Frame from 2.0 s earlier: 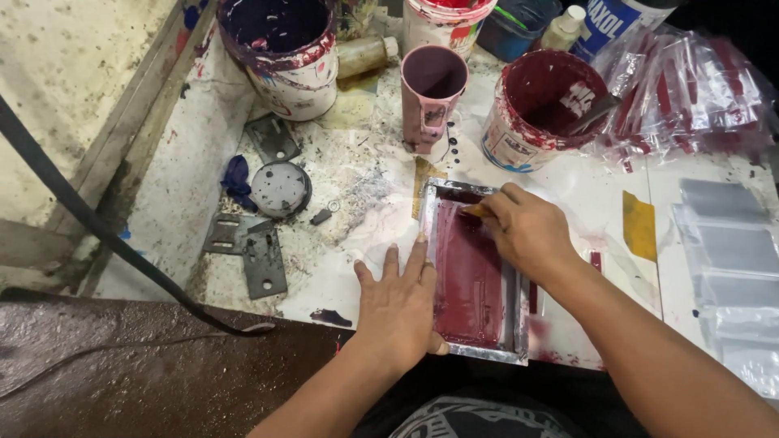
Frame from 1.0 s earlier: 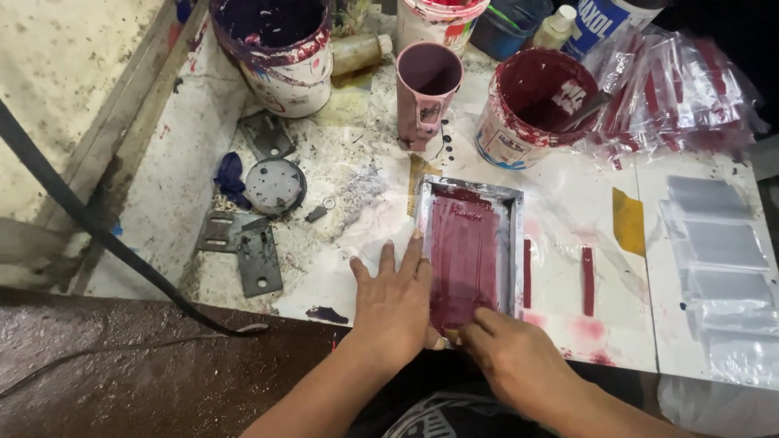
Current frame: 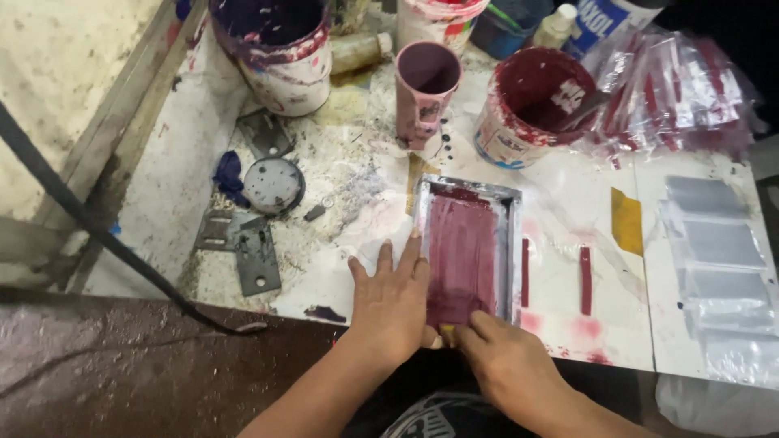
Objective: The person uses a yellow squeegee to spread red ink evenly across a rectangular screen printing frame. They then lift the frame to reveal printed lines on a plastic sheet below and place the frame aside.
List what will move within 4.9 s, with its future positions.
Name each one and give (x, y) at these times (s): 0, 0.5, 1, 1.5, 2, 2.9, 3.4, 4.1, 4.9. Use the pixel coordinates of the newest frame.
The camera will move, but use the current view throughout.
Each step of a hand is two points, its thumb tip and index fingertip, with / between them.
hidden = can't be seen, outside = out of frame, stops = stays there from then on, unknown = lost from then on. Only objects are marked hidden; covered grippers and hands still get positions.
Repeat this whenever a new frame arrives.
yellow squeegee: (448, 332) (450, 338) (451, 340) (451, 340) (451, 340) (447, 343) (410, 333) (309, 324) (293, 278)
metal screen printing frame: (465, 263) (465, 263) (465, 263) (465, 263) (465, 263) (460, 265) (431, 247) (325, 244) (316, 209)
left hand: (436, 339)/(422, 270) (425, 319)/(423, 259) (415, 269)/(402, 240) (433, 263)/(406, 260) (433, 263)/(411, 259) (418, 265)/(403, 278) (389, 250)/(389, 262) (275, 235)/(261, 268) (257, 198)/(254, 204)
right hand: (463, 343)/(462, 343) (457, 375)/(464, 332) (648, 341)/(651, 323) (649, 330)/(649, 308) (644, 326)/(644, 304) (638, 326)/(635, 306) (636, 325)/(636, 307) (644, 328)/(642, 304) (639, 325)/(642, 301)

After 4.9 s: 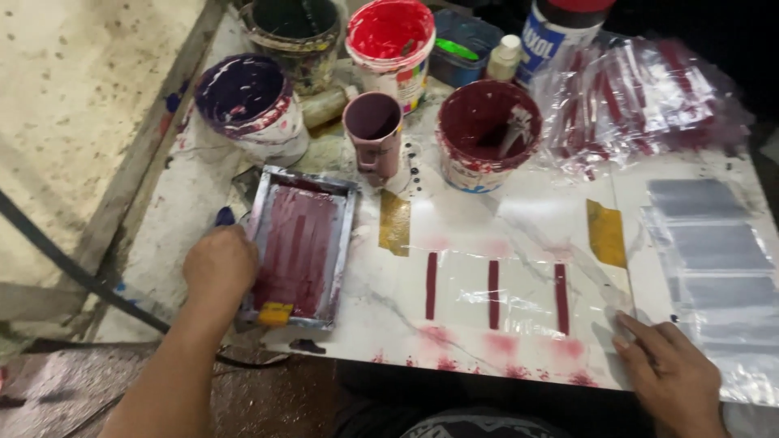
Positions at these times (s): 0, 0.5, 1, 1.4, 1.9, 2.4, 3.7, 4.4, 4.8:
clear plastic sheet with red printed lines: (494, 294) (494, 294) (494, 294) (494, 294) (498, 295) (509, 290) (663, 81) (699, 118) (680, 123)
left hand: (241, 246)/(240, 251) (306, 242)/(289, 235) (401, 271)/(388, 256) (401, 273)/(394, 281) (400, 272)/(395, 283) (406, 269)/(402, 287) (601, 47)/(596, 59) (583, 188)/(580, 169) (588, 183)/(572, 180)
right hand: (621, 340)/(624, 315) (625, 335)/(629, 308) (613, 306)/(616, 285) (610, 305)/(608, 299) (619, 305)/(616, 304) (636, 303)/(634, 299) (756, 66)/(762, 65) outside outside/(776, 94)

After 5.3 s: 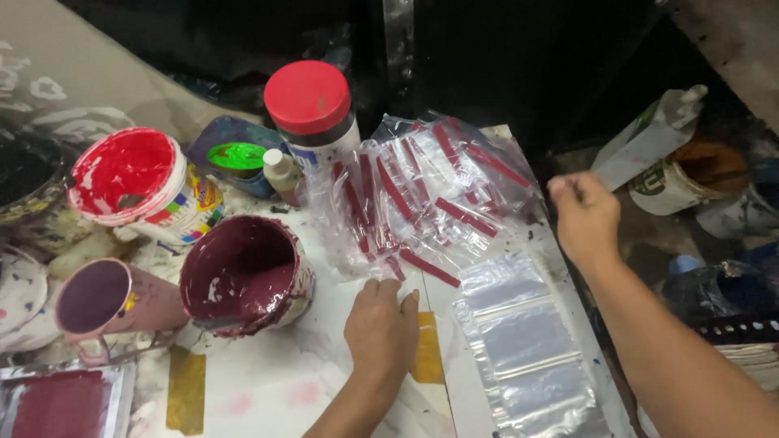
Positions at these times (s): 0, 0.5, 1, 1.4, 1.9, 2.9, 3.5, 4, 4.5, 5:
clear plastic sheet with red printed lines: (465, 217) (468, 217) (464, 220) (452, 214) (454, 211) (442, 222) (440, 229) (460, 219) (439, 211) (412, 172)
left hand: (409, 294)/(400, 286) (414, 317)/(409, 306) (397, 330)/(394, 319) (417, 332)/(417, 321) (437, 312)/(436, 305) (444, 275)/(441, 269) (398, 245)/(406, 234) (430, 200)/(442, 184) (384, 188)/(394, 176) (318, 191)/(312, 129)
right hand: (558, 184)/(554, 192) (489, 260)/(488, 254) (476, 254)/(474, 261) (469, 245)/(464, 246) (469, 244)/(467, 238) (479, 234)/(486, 243) (529, 239)/(528, 235) (511, 244)/(518, 224) (523, 236)/(520, 230) (508, 112)/(504, 112)

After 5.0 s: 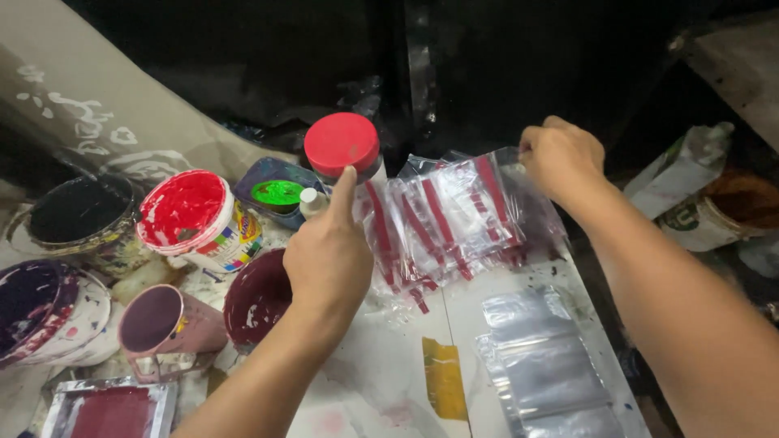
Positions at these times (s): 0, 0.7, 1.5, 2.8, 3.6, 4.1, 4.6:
clear plastic sheet with red printed lines: (437, 211) (428, 212) (422, 209) (414, 211) (419, 215) stops
left hand: (352, 229)/(348, 174) (357, 230)/(362, 235) (352, 258)/(350, 253) (370, 241)/(354, 245) (306, 402)/(320, 370) unknown
right hand: (529, 153)/(525, 154) (472, 189)/(464, 199) (420, 243)/(397, 225) (403, 262)/(388, 240) (416, 264)/(385, 233) (471, 209)/(442, 200) (488, 205)/(444, 195)

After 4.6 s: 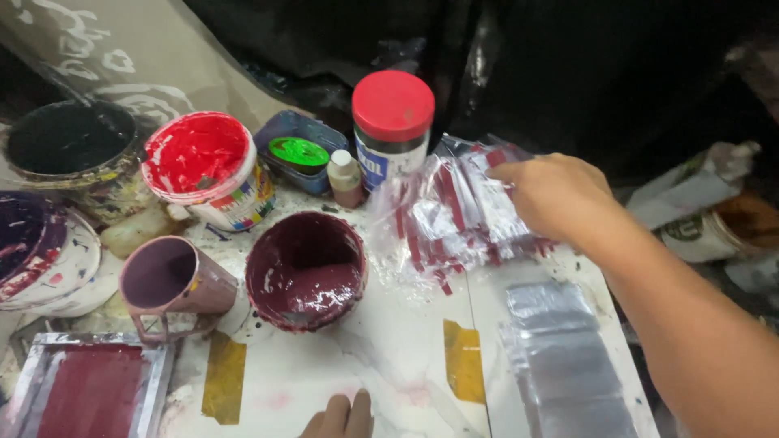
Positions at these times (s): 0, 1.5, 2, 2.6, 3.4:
blank clear plastic sheet: (568, 371) (568, 371) (570, 403) (573, 403) (603, 436)
right hand: (545, 194)/(489, 178) outside/(584, 430) outside outside outside/(635, 416)

